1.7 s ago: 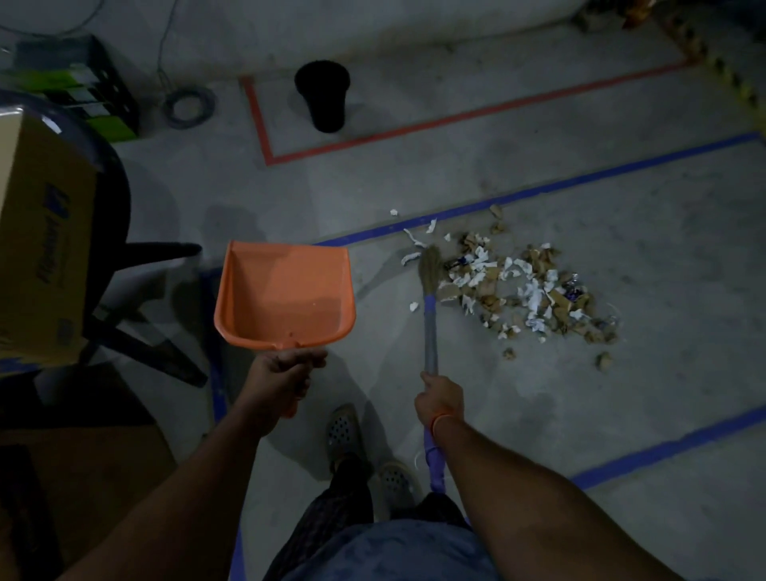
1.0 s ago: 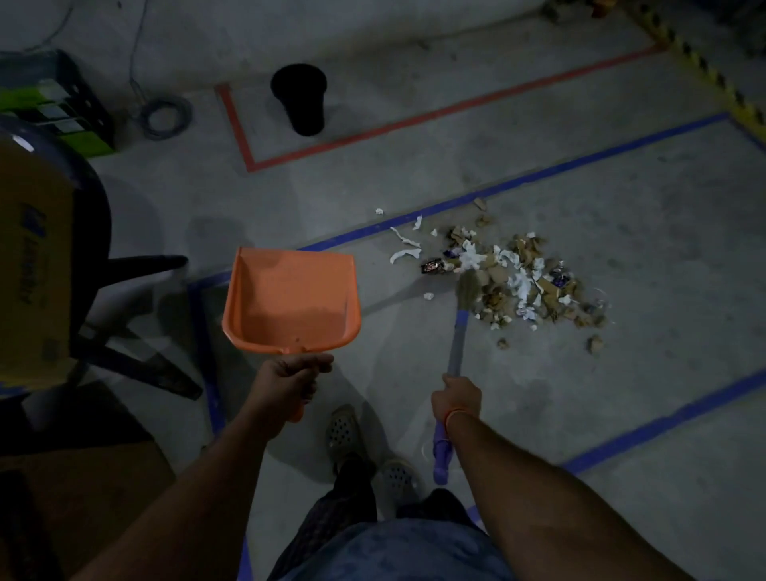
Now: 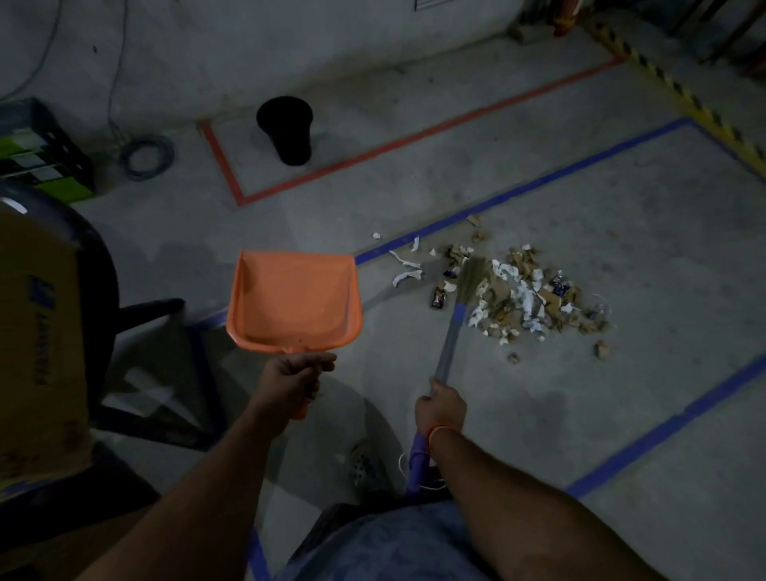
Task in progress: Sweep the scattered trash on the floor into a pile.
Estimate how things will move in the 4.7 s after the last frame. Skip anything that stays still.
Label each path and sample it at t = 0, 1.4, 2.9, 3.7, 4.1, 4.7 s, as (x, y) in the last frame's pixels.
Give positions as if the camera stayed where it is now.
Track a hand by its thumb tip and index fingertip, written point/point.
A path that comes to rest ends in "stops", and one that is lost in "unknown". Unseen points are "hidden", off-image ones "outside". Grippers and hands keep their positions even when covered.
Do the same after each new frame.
orange plastic dustpan: (296, 304) (305, 181) (329, 151) (358, 171) (366, 165) (351, 94)
grass broom with grey and blue handle: (449, 350) (398, 248) (429, 261) (467, 303) (451, 282) (415, 188)
pile of paper and cardboard scraps: (517, 296) (499, 231) (489, 230) (518, 248) (520, 246) (490, 200)
left hand: (316, 371)/(334, 359) (311, 238)/(325, 235) (314, 205)/(328, 203) (339, 226)/(352, 226) (346, 220)/(360, 221) (328, 139)/(338, 139)
right hand: (425, 395)/(432, 379) (374, 271)/(384, 264) (402, 292)/(413, 284) (439, 329)/(447, 323) (417, 314)/(428, 305) (390, 208)/(401, 206)

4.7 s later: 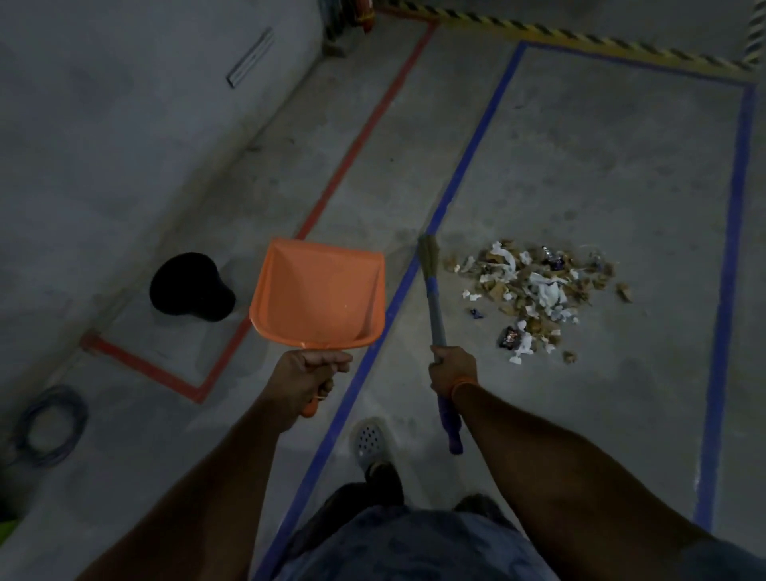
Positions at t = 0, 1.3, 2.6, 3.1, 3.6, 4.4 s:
orange plastic dustpan: (320, 296) (384, 295) (536, 332) (500, 321) (412, 282) (582, 340)
grass broom with grey and blue handle: (436, 321) (522, 404) (639, 471) (589, 514) (505, 432) (761, 481)
pile of paper and cardboard scraps: (535, 291) (554, 297) (615, 324) (589, 322) (540, 299) (659, 324)
left hand: (332, 368)/(347, 361) (387, 366)/(403, 358) (522, 407)/(544, 403) (471, 388)/(491, 389) (385, 347)/(403, 347) (570, 413)/(589, 409)
right hand: (432, 365)/(433, 348) (535, 467)/(531, 447) (636, 531)/(628, 505) (563, 575)/(567, 549) (475, 484)/(489, 464) outside

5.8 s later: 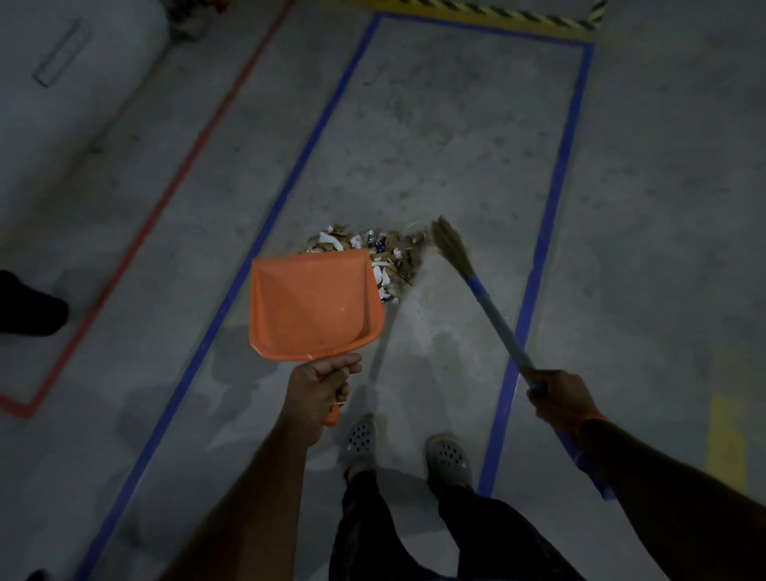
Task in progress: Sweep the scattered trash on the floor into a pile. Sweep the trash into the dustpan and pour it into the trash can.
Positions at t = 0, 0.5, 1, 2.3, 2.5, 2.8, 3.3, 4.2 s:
orange plastic dustpan: (316, 305) (318, 321) (295, 337) (248, 378) (262, 370) (267, 357) (272, 344) (280, 341)
grass broom with grey and blue handle: (502, 327) (469, 294) (474, 331) (324, 330) (326, 331) (324, 335) (332, 331) (340, 330)
pile of paper and cardboard scraps: (385, 255) (367, 261) (366, 270) (359, 271) stops
left hand: (345, 372)/(357, 360) (350, 388)/(363, 375) (334, 404)/(346, 389) (280, 412)/(285, 400) (290, 400)/(295, 393) (292, 385)/(296, 378) (289, 372)/(294, 365) (281, 366)/(288, 359)
right hand: (534, 393)/(527, 372) (500, 331)/(492, 316) (508, 404)/(501, 379) (361, 362)/(348, 350) (366, 369)/(352, 361) (344, 362)/(344, 356) (340, 346)/(339, 340) (347, 338)/(330, 332)

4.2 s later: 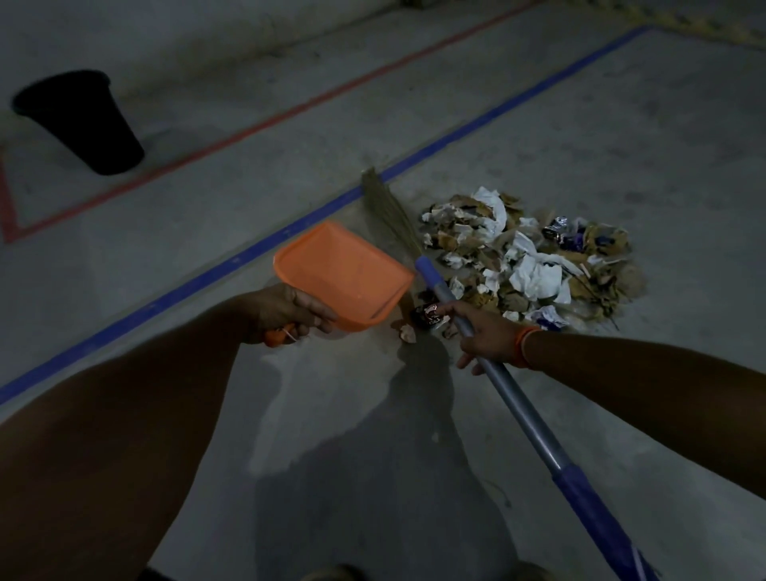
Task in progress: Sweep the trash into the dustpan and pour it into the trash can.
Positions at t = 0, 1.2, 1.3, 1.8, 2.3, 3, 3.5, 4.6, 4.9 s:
orange plastic dustpan: (341, 277) (333, 350) (334, 348) (347, 347) (364, 343) (365, 342) (380, 335) (435, 311) (436, 313)
grass broom with grey and blue handle: (461, 321) (491, 325) (493, 326) (488, 332) (495, 329) (608, 333) (655, 363) (623, 377) (608, 391)
pile of paper and cardboard scraps: (522, 258) (522, 258) (522, 258) (523, 263) (524, 260) (513, 276) (516, 274) stops
left hand: (314, 324)/(333, 321) (270, 375)/(290, 378) (271, 373)/(292, 376) (293, 372)/(305, 377) (305, 365)/(318, 369) (306, 362)/(317, 370) (323, 350)/(334, 358) (391, 335)/(407, 343) (394, 339)/(411, 347)
right hand: (467, 345)/(438, 316) (484, 332)/(484, 311) (485, 335)/(482, 305) (473, 330)/(479, 308) (484, 334)/(481, 311) (609, 348)/(590, 318) (656, 374)/(649, 333) (616, 388)/(601, 340) (602, 404)/(586, 352)

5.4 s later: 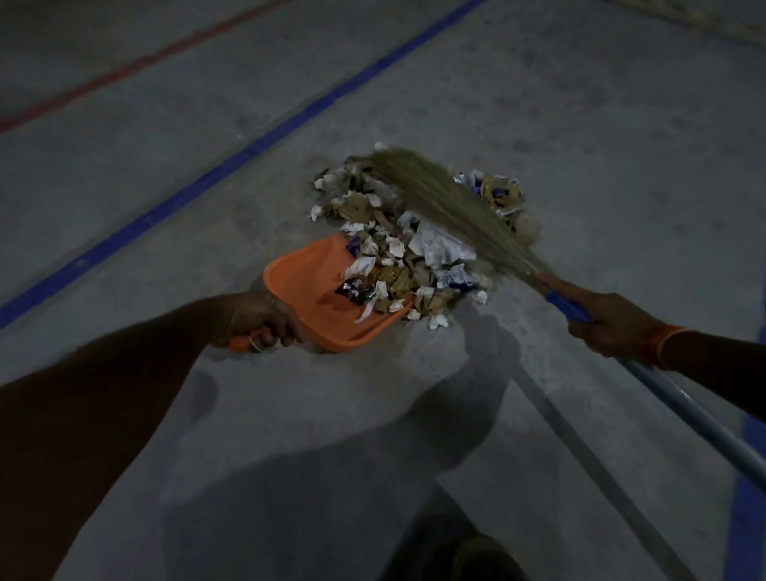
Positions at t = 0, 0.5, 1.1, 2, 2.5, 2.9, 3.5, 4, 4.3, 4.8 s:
orange plastic dustpan: (329, 296) (354, 295) (338, 300) (328, 305) (292, 304) (289, 298) (288, 294) (269, 281) (249, 269) (233, 268)
grass broom with grey and blue handle: (565, 305) (555, 337) (569, 339) (557, 336) (507, 283) (493, 322) (518, 340) (524, 314) (517, 326) (490, 316)
left hand: (281, 334)/(300, 340) (313, 334)/(333, 341) (290, 341)/(310, 347) (280, 344)/(297, 351) (237, 348)/(252, 352) (246, 343)/(263, 344) (248, 333)/(263, 339) (220, 331)/(237, 338) (205, 325)/(222, 331) (193, 323)/(212, 329)
right hand: (569, 323)/(545, 275) (557, 357)/(526, 307) (572, 357)/(540, 305) (563, 359)/(526, 303) (512, 298)/(468, 257) (500, 335)/(455, 301) (535, 355)/(480, 311) (539, 333)/(493, 281) (533, 344)/(480, 296) (500, 336)/(455, 285)

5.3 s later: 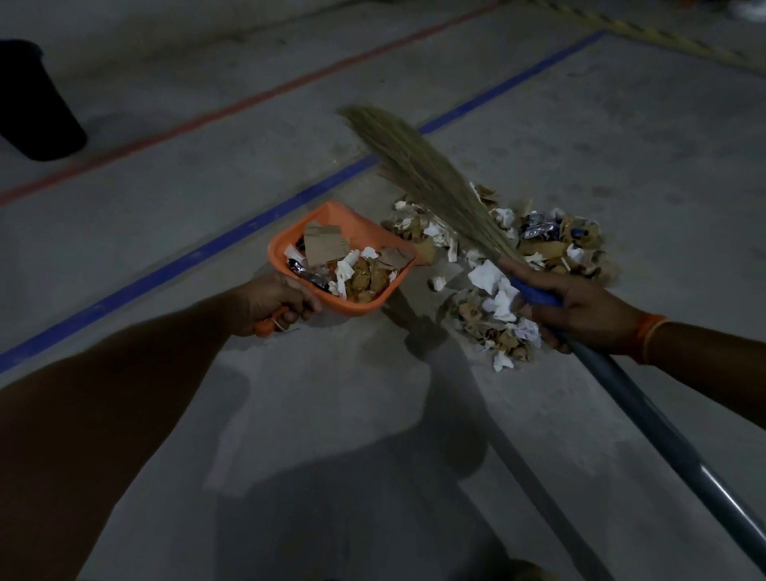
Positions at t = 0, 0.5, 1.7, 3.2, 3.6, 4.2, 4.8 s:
orange plastic dustpan: (339, 260) (331, 242) outside outside outside outside outside
grass broom with grey and blue handle: (536, 296) (482, 264) outside outside outside outside outside
left hand: (299, 307)/(317, 312) (303, 300)/(320, 300) outside outside unknown
right hand: (528, 308)/(504, 258) (461, 263)/(454, 262) outside outside outside outside outside

